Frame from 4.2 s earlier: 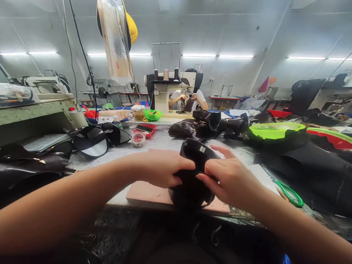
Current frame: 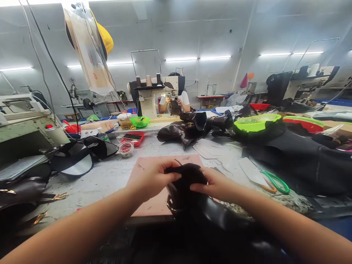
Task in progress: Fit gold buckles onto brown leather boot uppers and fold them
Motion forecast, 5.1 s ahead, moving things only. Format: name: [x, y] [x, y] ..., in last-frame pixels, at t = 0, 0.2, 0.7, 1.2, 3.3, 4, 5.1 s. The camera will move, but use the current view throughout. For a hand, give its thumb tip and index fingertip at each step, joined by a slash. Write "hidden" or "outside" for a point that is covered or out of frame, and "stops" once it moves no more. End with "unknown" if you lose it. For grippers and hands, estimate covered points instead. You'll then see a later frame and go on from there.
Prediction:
brown leather boot upper with gold buckle: [193, 202] [190, 200] [194, 208] [177, 211] [187, 198] [174, 197] [169, 206]
left hand: [181, 176]/[183, 176] [184, 174]/[186, 175] [185, 179]/[182, 184] [183, 254]/outside [152, 198]/[163, 198] [152, 220]/[157, 219] [141, 217]/[162, 206]
right hand: [191, 189]/[184, 178] [190, 180]/[186, 180] [188, 180]/[197, 181] [204, 239]/[199, 247] [202, 173]/[204, 168] [190, 180]/[192, 179] [182, 202]/[179, 201]

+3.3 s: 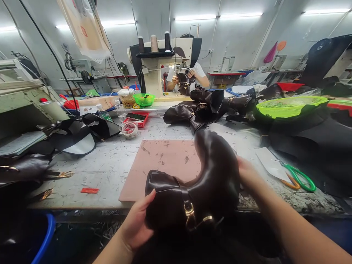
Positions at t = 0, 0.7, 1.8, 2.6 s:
brown leather boot upper with gold buckle: [198, 191] [183, 189] [180, 205] [179, 201]
left hand: [158, 189]/[171, 191] [157, 213]/[164, 213] [146, 216]/[172, 206] [144, 213]/[166, 202]
right hand: [217, 163]/[218, 157] [203, 171]/[204, 169] [196, 200]/[190, 196] [209, 196]/[201, 196]

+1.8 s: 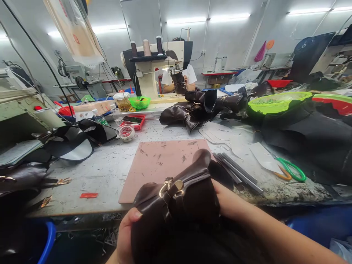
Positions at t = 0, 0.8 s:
left hand: [145, 214]/[169, 203] [142, 212]/[162, 199]
right hand: [192, 196]/[187, 193] [203, 191]/[196, 192]

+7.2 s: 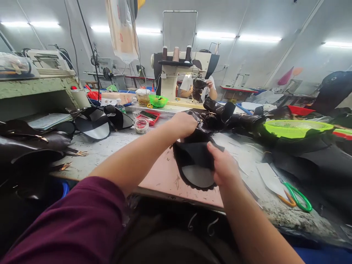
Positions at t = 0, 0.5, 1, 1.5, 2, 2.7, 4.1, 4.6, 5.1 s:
brown leather boot upper with gold buckle: [195, 150] [178, 154] [189, 151] [190, 155] [190, 153] [192, 156] [195, 154] [193, 154] [188, 158]
left hand: [189, 128]/[189, 130] [189, 191]/[194, 188] unknown
right hand: [205, 142]/[203, 142] [197, 149]/[196, 150] [197, 147]/[196, 147] [198, 164]/[195, 158] [194, 181]/[194, 180] [198, 181]/[199, 179] [209, 180]/[209, 177] unknown

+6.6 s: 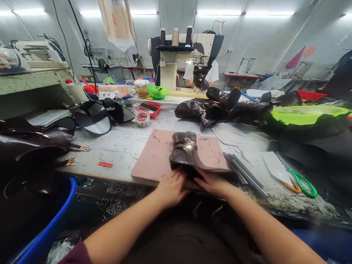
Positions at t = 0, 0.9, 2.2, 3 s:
brown leather boot upper with gold buckle: [186, 154] [200, 153] stops
left hand: [187, 191]/[188, 177] [197, 165]/[199, 163] [204, 186]/[204, 177] [209, 183]/[215, 176]
right hand: [194, 180]/[187, 168] [199, 175]/[199, 162] [219, 191]/[212, 181] [220, 185]/[215, 183]

